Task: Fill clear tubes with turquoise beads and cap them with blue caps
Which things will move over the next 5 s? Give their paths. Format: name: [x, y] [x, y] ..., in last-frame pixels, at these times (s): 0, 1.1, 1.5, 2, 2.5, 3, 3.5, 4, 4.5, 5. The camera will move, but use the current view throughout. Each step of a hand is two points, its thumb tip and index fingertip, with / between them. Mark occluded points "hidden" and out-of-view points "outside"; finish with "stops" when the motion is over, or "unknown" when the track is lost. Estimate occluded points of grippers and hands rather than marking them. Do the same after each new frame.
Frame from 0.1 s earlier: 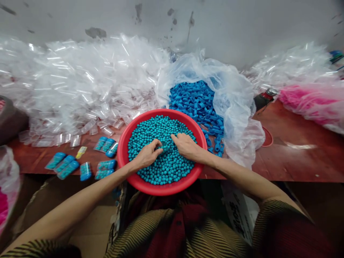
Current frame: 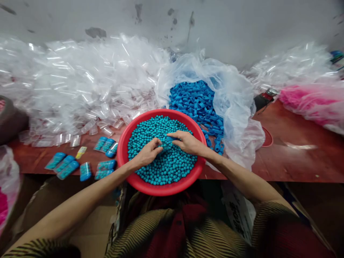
bead-filled tube with blue cap: [165, 145] [163, 146] [162, 148] [162, 145] [156, 152] [137, 146] [83, 156] stops
left hand: [163, 149]/[161, 147] [166, 151]/[166, 140] [166, 150]/[165, 143] [166, 150]/[163, 140] [164, 151]/[161, 147] [142, 149]/[139, 142] [143, 147]/[142, 143] [162, 146]/[161, 142] [164, 142]/[162, 139] [168, 146]/[165, 139]
right hand: [172, 143]/[165, 139] [169, 147]/[169, 150] [168, 150]/[166, 151] [166, 143]/[165, 135] [153, 170]/[155, 142] [168, 154]/[165, 135] [222, 132]/[221, 135] [211, 136]/[212, 136] [177, 131]/[174, 127] [167, 143]/[160, 138]

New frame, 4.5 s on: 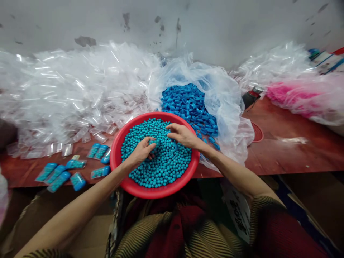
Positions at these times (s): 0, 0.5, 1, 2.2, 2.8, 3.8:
bead-filled tube with blue cap: [156, 144] [156, 145] [156, 146] [154, 148] [154, 148] [82, 154]
left hand: [158, 144]/[156, 141] [162, 148]/[159, 141] [161, 149]/[159, 138] [159, 149]/[158, 144] [161, 150]/[159, 140] [85, 155]/[77, 145]
right hand: [169, 132]/[166, 128] [160, 145]/[153, 140] [162, 146]/[158, 147] [161, 150]/[157, 150] [157, 161]/[153, 142] [160, 177]/[152, 164]

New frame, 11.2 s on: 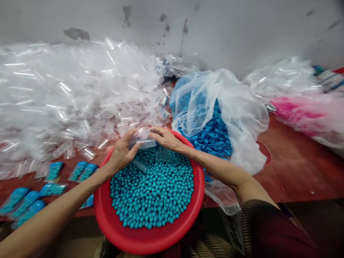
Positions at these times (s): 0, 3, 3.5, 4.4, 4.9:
handful of empty clear tubes: [144, 140] [155, 150] stops
left hand: [140, 141]/[139, 128] [163, 99]/[162, 100] [156, 109]/[158, 105] [136, 132]/[133, 123] [148, 173]/[150, 161]
right hand: [148, 134]/[145, 132] [229, 90]/[223, 81] [189, 114]/[188, 112] [197, 177]/[192, 166] [186, 169]/[181, 164]

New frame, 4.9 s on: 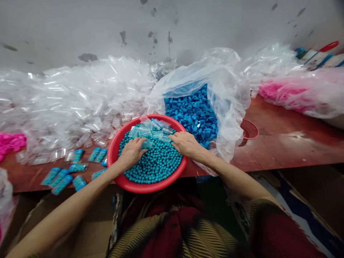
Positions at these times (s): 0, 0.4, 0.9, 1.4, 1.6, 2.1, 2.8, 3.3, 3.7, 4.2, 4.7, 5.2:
small stack of clear tubes: hidden hidden [150, 150] [161, 153] [163, 156] [161, 160] [141, 153] [152, 156] [154, 155] [152, 158] [152, 154] [153, 159]
left hand: [145, 149]/[147, 141] [150, 145]/[152, 141] [152, 152]/[150, 148] [161, 160]/[162, 150] [161, 163]/[164, 153] [161, 168]/[162, 161] [142, 167]/[143, 161] [151, 165]/[154, 148] [154, 164]/[155, 150] [153, 163]/[153, 154] [154, 162]/[152, 144] [152, 167]/[153, 153]
right hand: [174, 142]/[171, 140] [165, 140]/[162, 136] [163, 145]/[159, 139] [166, 154]/[162, 154] [164, 156]/[164, 155] [165, 159]/[164, 158] [145, 150]/[143, 152] [158, 153]/[158, 156] [155, 151]/[150, 155] [157, 138]/[155, 134] [154, 148]/[155, 145] [156, 147]/[153, 148]

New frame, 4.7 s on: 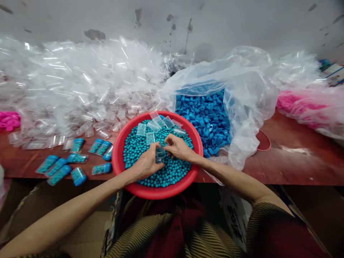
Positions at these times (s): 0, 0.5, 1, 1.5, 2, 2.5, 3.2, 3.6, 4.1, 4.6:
small stack of clear tubes: [160, 154] [160, 159] [152, 155] [157, 153] [146, 157] [153, 154] [158, 149] [151, 155] [159, 153] [162, 154]
left hand: [162, 163]/[161, 144] [159, 168]/[161, 152] [153, 165]/[154, 151] [157, 165]/[159, 140] [145, 166]/[148, 145] [156, 162]/[150, 144] [170, 157]/[163, 139] [157, 158]/[153, 148] [162, 158]/[159, 152] [164, 157]/[163, 152]
right hand: [163, 148]/[164, 144] [165, 147]/[161, 147] [154, 141]/[153, 141] [163, 147]/[158, 148] [167, 171]/[161, 155] [165, 139]/[165, 137] [156, 143]/[153, 136] [165, 146]/[158, 138] [196, 132]/[202, 123] [197, 114]/[198, 112]

